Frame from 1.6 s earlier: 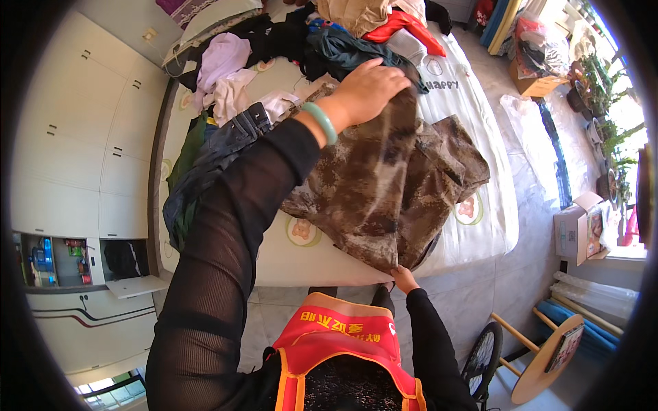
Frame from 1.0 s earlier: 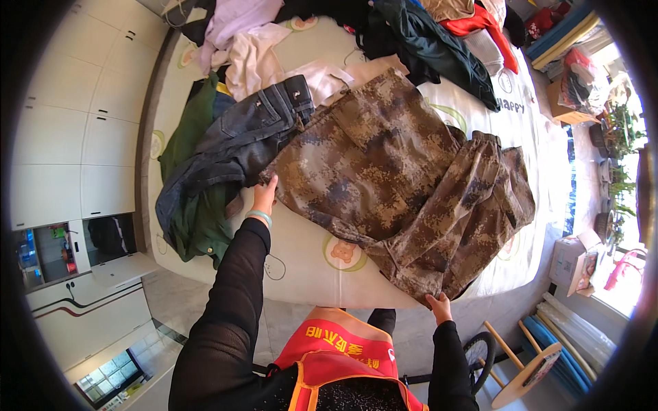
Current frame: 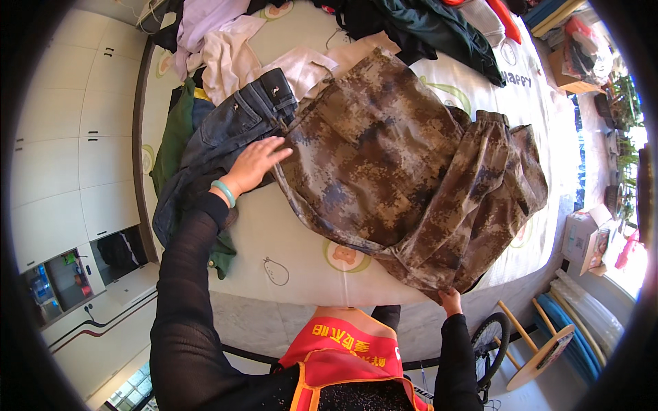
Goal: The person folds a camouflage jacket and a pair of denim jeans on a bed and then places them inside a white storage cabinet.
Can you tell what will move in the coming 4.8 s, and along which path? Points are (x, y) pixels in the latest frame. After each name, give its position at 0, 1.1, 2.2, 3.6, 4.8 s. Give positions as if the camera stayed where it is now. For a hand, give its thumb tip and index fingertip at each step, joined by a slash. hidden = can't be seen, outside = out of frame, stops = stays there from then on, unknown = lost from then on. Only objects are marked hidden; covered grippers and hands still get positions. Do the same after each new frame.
left hand: (269, 160)/(287, 153) (298, 135)/(292, 128) (274, 145)/(267, 134) (341, 200)/(337, 190) (342, 208)/(337, 208)
right hand: (438, 289)/(439, 286) (351, 197)/(352, 193) (440, 294)/(440, 290) (349, 163)/(357, 169) (346, 163)/(356, 162)

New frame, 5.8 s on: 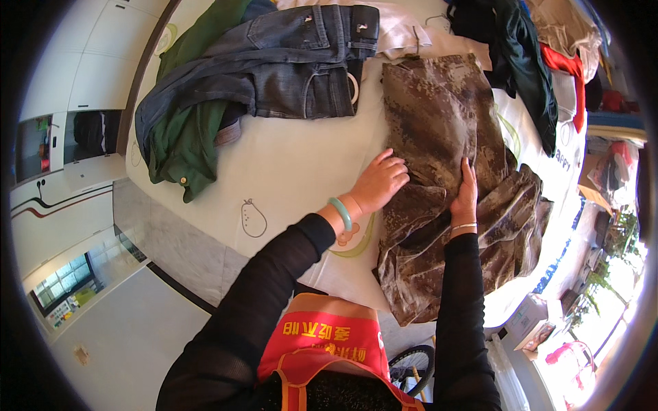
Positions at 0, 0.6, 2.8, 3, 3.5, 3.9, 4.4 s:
brown camouflage jacket: (447, 190) (444, 188) (436, 181) (438, 178) (435, 182) (442, 204) (437, 200)
left hand: (401, 183)/(407, 179) (388, 186)/(394, 177) (335, 103)/(327, 95) (342, 98)/(327, 87) (359, 134)/(358, 100) (354, 168)/(362, 143) (362, 180)/(361, 142)
right hand: (465, 160)/(457, 154) (459, 158)/(454, 151) (359, 183)/(355, 184) (370, 182)/(377, 179) (370, 185)/(375, 180) (390, 298)/(396, 291) (397, 317)/(401, 312)

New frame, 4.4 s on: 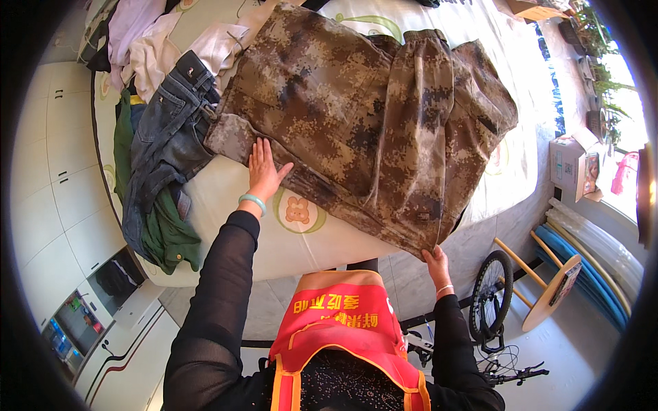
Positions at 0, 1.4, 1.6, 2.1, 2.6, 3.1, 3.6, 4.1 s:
brown camouflage jacket: (365, 128) (368, 113) (382, 117) (369, 125) (363, 127) (366, 121) (373, 121) (396, 125)
left hand: (289, 163)/(265, 138) (340, 159)/(353, 165) (262, 137)/(298, 140) (308, 200)/(286, 165) (250, 137)/(245, 121) (276, 164)/(269, 144) (292, 154)/(284, 140) (427, 96)/(414, 87)
right hand: (420, 250)/(421, 244) (410, 138)/(408, 120) (363, 237)/(354, 217) (422, 230)/(430, 215) (427, 223)/(427, 218) (425, 225)/(425, 213) (441, 188)/(439, 183) (476, 113)/(476, 109)

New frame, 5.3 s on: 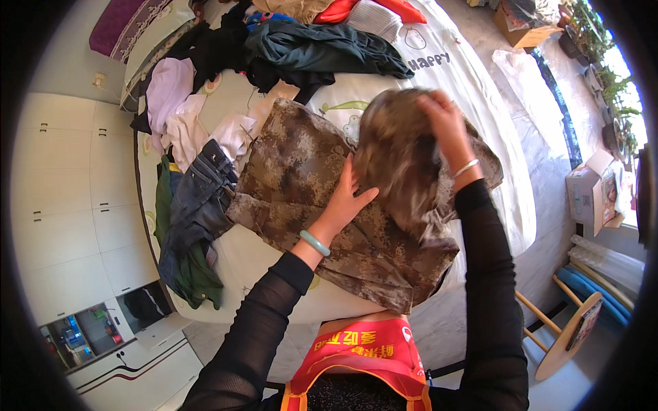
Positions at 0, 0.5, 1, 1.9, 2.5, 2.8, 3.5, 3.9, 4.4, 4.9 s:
brown camouflage jacket: (355, 206) (369, 196) (377, 191) (364, 196) (340, 226) (329, 225) (343, 232) (330, 228) (341, 223) (337, 226)
left hand: (373, 190)/(353, 159) (329, 151)/(324, 129) (311, 123)/(320, 119) (278, 129)/(280, 125) (256, 189)/(258, 184) (271, 189)/(268, 183) (278, 240)/(295, 242) (250, 209)/(250, 208) (285, 168)/(285, 148) (303, 209)/(299, 197)
right hand: (418, 101)/(415, 100) (498, 112)/(503, 109) (466, 177)/(471, 177) (510, 144)/(521, 129) (353, 319)/(352, 316) (348, 311)/(349, 302) (428, 258)/(431, 252) (437, 241)/(447, 234) (452, 239)/(459, 243) (447, 253)/(447, 244)

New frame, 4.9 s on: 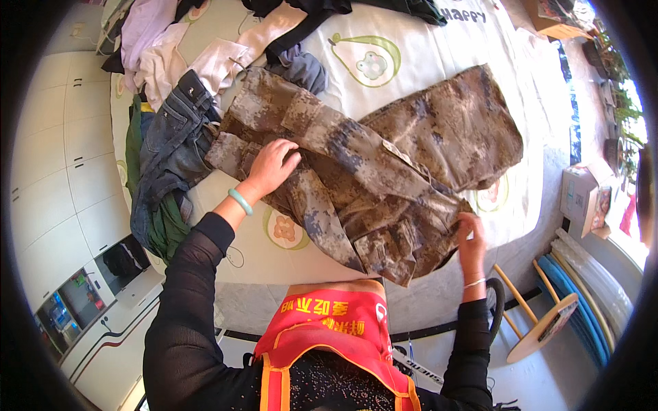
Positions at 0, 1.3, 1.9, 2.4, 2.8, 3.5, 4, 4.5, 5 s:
brown camouflage jacket: (339, 180) (327, 185) (338, 183) (353, 182) (349, 184) (324, 181) (268, 156) (295, 143) (292, 148)
left hand: (298, 156)/(294, 141) (270, 284)/(271, 267) (262, 111)/(254, 102) (369, 174)/(367, 149) (368, 174)/(365, 149) (368, 173)/(368, 153) (282, 187)/(305, 177) (249, 172)/(260, 164) (252, 175)/(252, 176)
right hand: (459, 226)/(460, 216) (347, 231)/(345, 226) (416, 220)/(422, 216) (440, 215)/(442, 212) (444, 251)/(443, 246) (437, 304)/(443, 283) (210, 104)/(229, 107) (358, 108)/(372, 93) (343, 105)/(360, 97)

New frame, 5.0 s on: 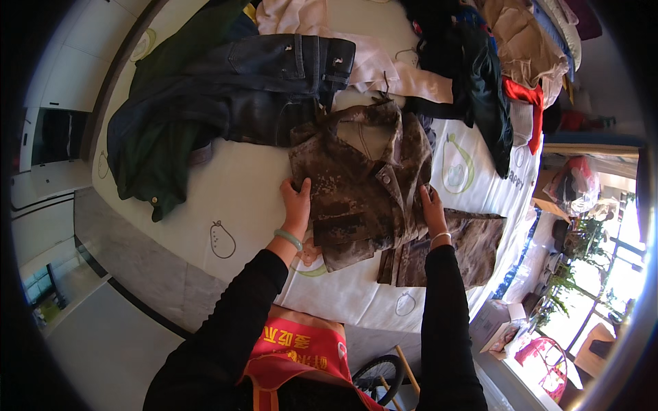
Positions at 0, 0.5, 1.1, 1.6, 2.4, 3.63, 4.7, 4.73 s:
brown camouflage jacket: (360, 185) (354, 195) (326, 230) (322, 226) (319, 234) (319, 233) stops
left hand: (310, 181)/(299, 177) (314, 227)/(305, 219) (296, 266)/(290, 249) (320, 258)/(311, 253) (305, 300)/(294, 292) (283, 269)/(286, 268) (294, 280)/(294, 281) (295, 280)/(295, 280)
right hand: (423, 187)/(428, 186) (415, 205)/(419, 212) (342, 292)/(347, 287) (296, 300)/(301, 291) (334, 296)/(337, 288) (332, 296)/(338, 282) stops

